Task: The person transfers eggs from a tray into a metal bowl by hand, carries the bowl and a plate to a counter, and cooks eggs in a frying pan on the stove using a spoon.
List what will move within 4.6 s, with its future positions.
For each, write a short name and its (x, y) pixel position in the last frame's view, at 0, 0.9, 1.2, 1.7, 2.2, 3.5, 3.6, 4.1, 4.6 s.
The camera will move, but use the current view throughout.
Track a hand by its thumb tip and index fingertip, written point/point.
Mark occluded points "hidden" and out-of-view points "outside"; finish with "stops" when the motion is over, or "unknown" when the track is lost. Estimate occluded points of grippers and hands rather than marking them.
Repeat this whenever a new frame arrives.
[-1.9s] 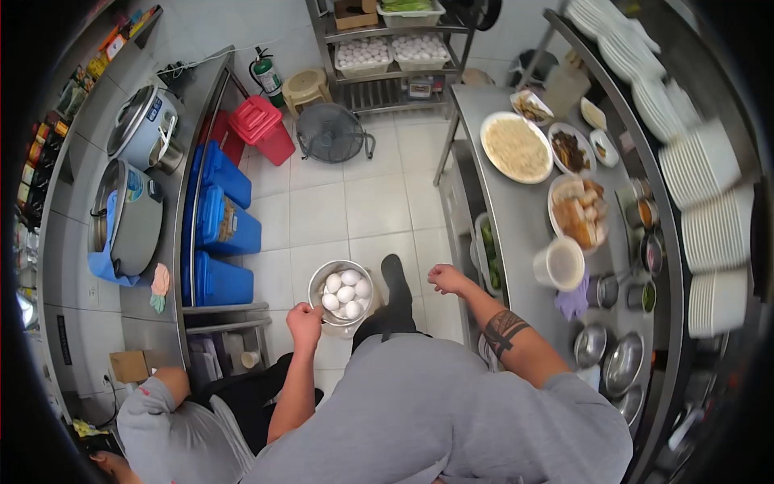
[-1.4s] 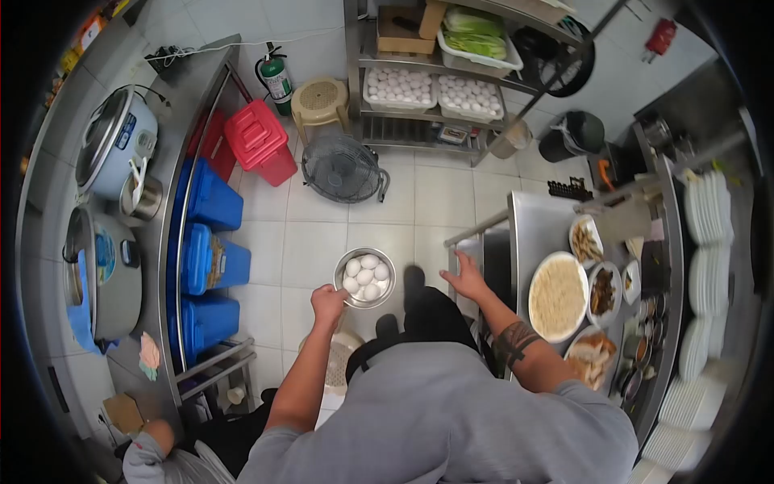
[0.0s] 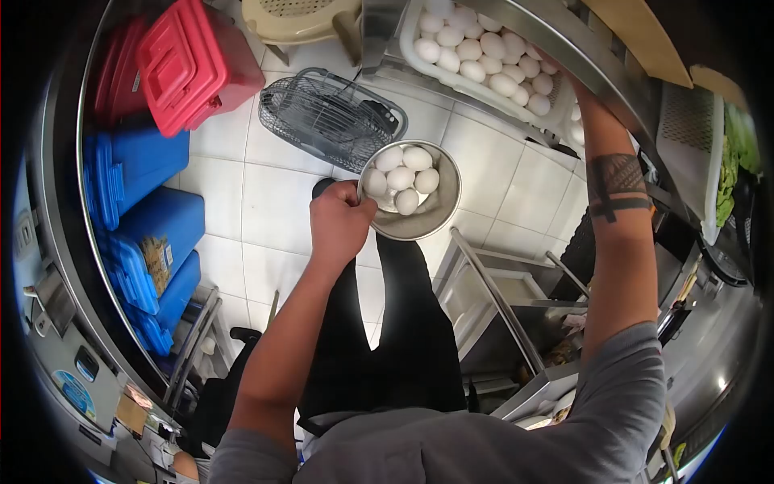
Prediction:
metal bowl: (410, 190) (407, 160) (405, 164) (409, 162) (411, 159) stops
left hand: (368, 200)/(360, 206) (367, 173)/(352, 187) (359, 175)/(346, 189) (362, 176)/(352, 189) (369, 171)/(359, 183) (363, 167)/(351, 181) stops
right hand: (539, 27)/(550, 23) (383, 171)/(378, 133) (486, 45)/(518, 26) (473, 37)/(489, 18) (496, 35)/(502, 38) (491, 34)/(515, 30) (483, 29)/(514, 17) (487, 46)/(494, 30) (441, 108)/(451, 83)

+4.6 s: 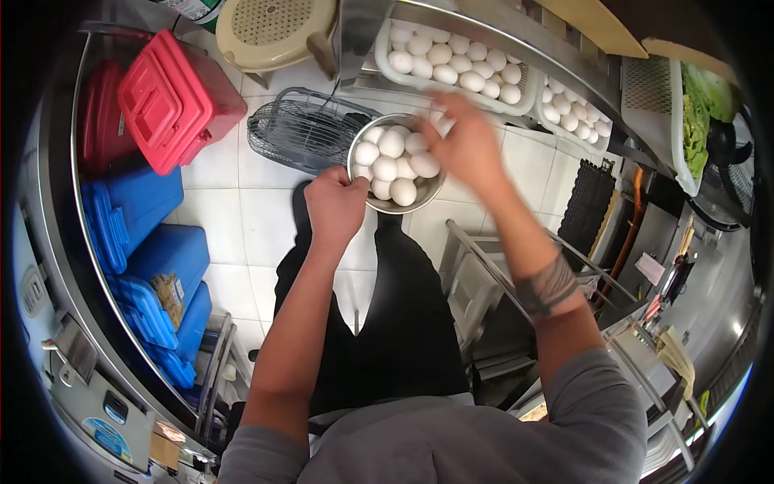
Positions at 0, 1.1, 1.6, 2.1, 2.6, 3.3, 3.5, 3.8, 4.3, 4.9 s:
metal bowl: (397, 163) (347, 160) (375, 147) (387, 140) (384, 142) (395, 144) (405, 145) (423, 183) (432, 344) (422, 438)
handful of white eggs: hidden hidden (472, 78) (365, 128) (362, 122) (374, 123) (383, 123) (410, 159) (433, 318) hidden
handful of white eggs: hidden hidden hidden hidden hidden hidden (509, 101) (472, 195) (438, 409) hidden
left hand: (359, 180)/(352, 190) (305, 161)/(291, 171) (332, 151)/(320, 161) (350, 149)/(336, 158) (340, 148)/(325, 156) (351, 147)/(338, 156) (360, 146)/(345, 154) (381, 179)/(364, 184) (386, 322)/(370, 334) (402, 431)/(397, 438)
right hand: (422, 117)/(427, 92) (448, 41)/(473, 22) (459, 49)/(468, 51) (365, 158)/(375, 125) (478, 78)/(491, 75) (502, 64)/(517, 56) (497, 98)/(499, 73) (473, 206)/(481, 169) (421, 408)/(457, 402) (417, 472)/(422, 477)

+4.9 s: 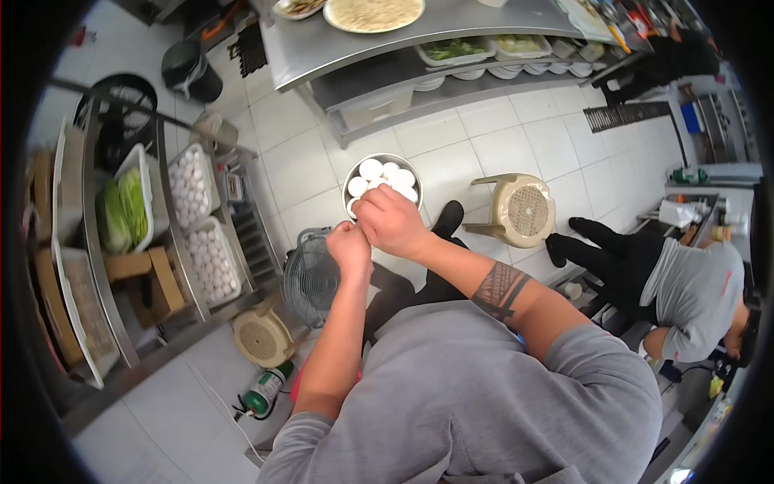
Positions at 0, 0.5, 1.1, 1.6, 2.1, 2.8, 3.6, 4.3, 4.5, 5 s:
metal bowl: (382, 183) (453, 136) (456, 124) (467, 110) (534, 77) (656, 84) (694, 118) (692, 87) (686, 70) (660, 34)
white plate: hidden hidden hidden hidden (563, 125) (669, 145) (701, 173) (710, 135) (706, 120) (680, 55)
left hand: (362, 220)/(361, 229) (438, 149)/(437, 153) (444, 123)/(443, 121) (456, 104)/(455, 101) (524, 59)/(522, 56) (657, 72)/(657, 70) (695, 110)/(695, 109) (693, 84)/(692, 84) (687, 69)/(687, 68) (663, 36)/(663, 36)
right hand: (364, 211)/(360, 208) (520, 109)/(520, 105) (476, 67)/(473, 70) (483, 71)/(486, 72) (575, 144)/(573, 145) (680, 161)/(676, 162) (704, 183)/(701, 186) (713, 144)/(711, 146) (710, 129)/(708, 130) (684, 63)/(683, 62)

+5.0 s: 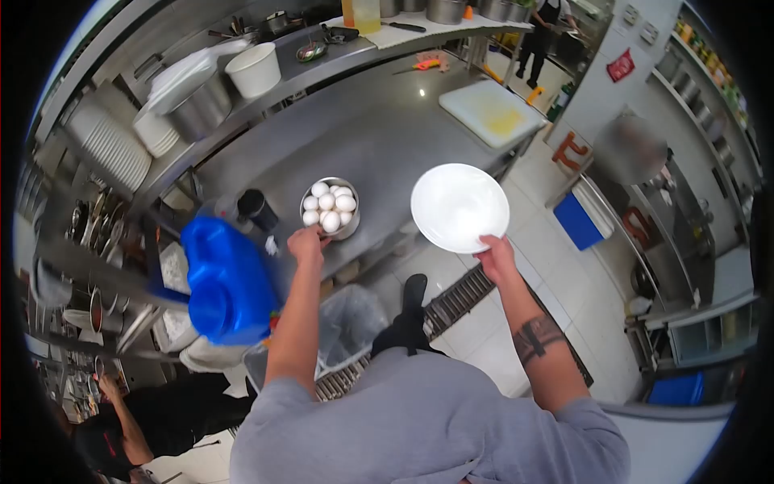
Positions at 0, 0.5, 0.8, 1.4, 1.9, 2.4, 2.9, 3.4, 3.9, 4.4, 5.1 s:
metal bowl: (330, 208) (339, 159) (341, 158) (336, 152) stops
white plate: (460, 208) (394, 126) (377, 122) (377, 122) (377, 122) (377, 122) (377, 122) (377, 122) (377, 122) (377, 122) hidden
long metal spoon: hidden hidden hidden hidden hidden (399, 25) (399, 25) (399, 25) (399, 25) (402, 23) (381, 24)
left hand: (322, 225)/(320, 228) (334, 164)/(333, 166) (339, 156)/(338, 158) (541, 117)/(538, 120) (538, 69)/(529, 64) (529, 71)/(527, 66) (530, 100)/(526, 100) (485, 87)/(482, 90) (431, 55)/(431, 59) (381, 54)/(381, 57) (381, 68)/(381, 67)
right hand: (482, 240)/(484, 227) (410, 132)/(409, 132) (419, 138)/(418, 142) (574, 176)/(572, 179) (598, 168)/(600, 172) (575, 126)/(576, 127) (515, 63)/(515, 64) (491, 52)/(491, 54) (408, 23)/(410, 22) (403, 27)/(405, 25) (390, 22)/(391, 24)

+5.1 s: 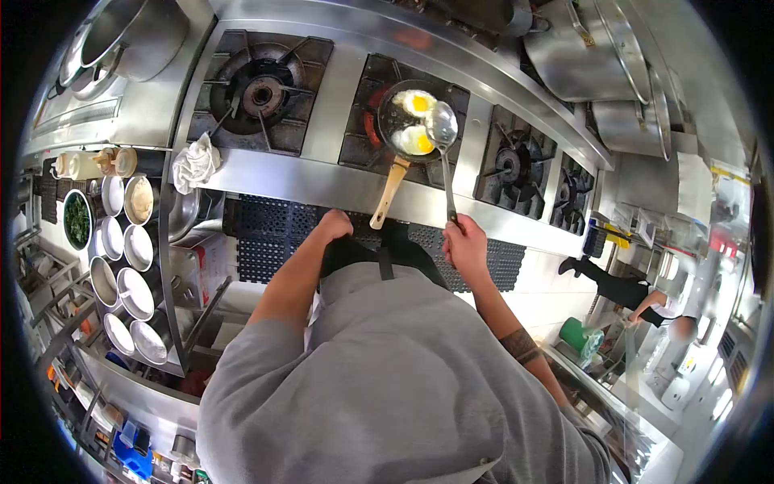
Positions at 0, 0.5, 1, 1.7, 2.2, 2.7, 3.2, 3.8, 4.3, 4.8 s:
long metal spoon: (445, 160) (421, 143) (419, 143) (411, 152) (457, 138) (421, 148) (407, 160) (437, 139) (411, 151) (441, 142)
left hand: (341, 234)/(346, 221) (403, 198)/(386, 200) (401, 195)/(388, 201) (399, 193)/(388, 200) stops
right hand: (450, 221)/(447, 220) (431, 197)/(433, 192) (427, 195)/(430, 197) (421, 200)/(418, 206) (462, 191)/(467, 187) (433, 199)/(438, 199) (420, 206)/(417, 210) (448, 196)/(452, 193) (426, 200)/(429, 198) (446, 193)/(446, 192)

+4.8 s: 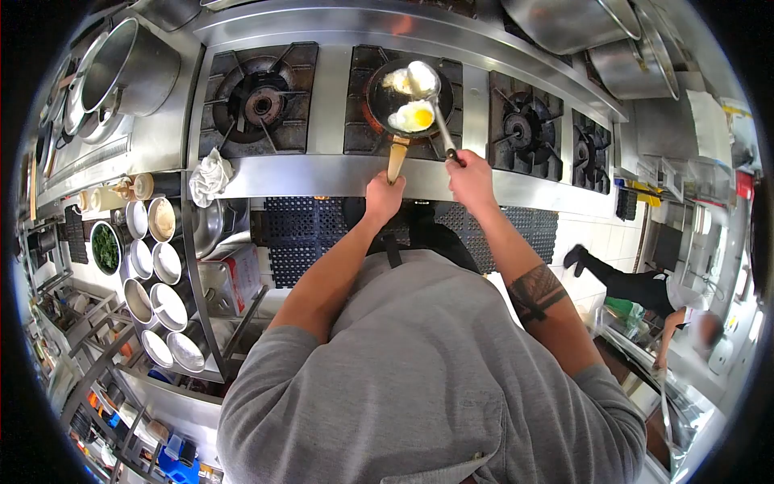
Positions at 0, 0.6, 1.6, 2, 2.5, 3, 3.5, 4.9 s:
long metal spoon: (438, 114) (418, 119) (427, 115) (408, 131) (447, 105) (415, 123) (436, 116) (444, 131)
right hand: (450, 161)/(451, 161) (439, 164)/(444, 157) (451, 164)/(456, 154) (427, 180)/(431, 182) (458, 154)/(463, 148) (439, 168)/(445, 162) (451, 161)/(452, 163) (470, 183)/(473, 172)

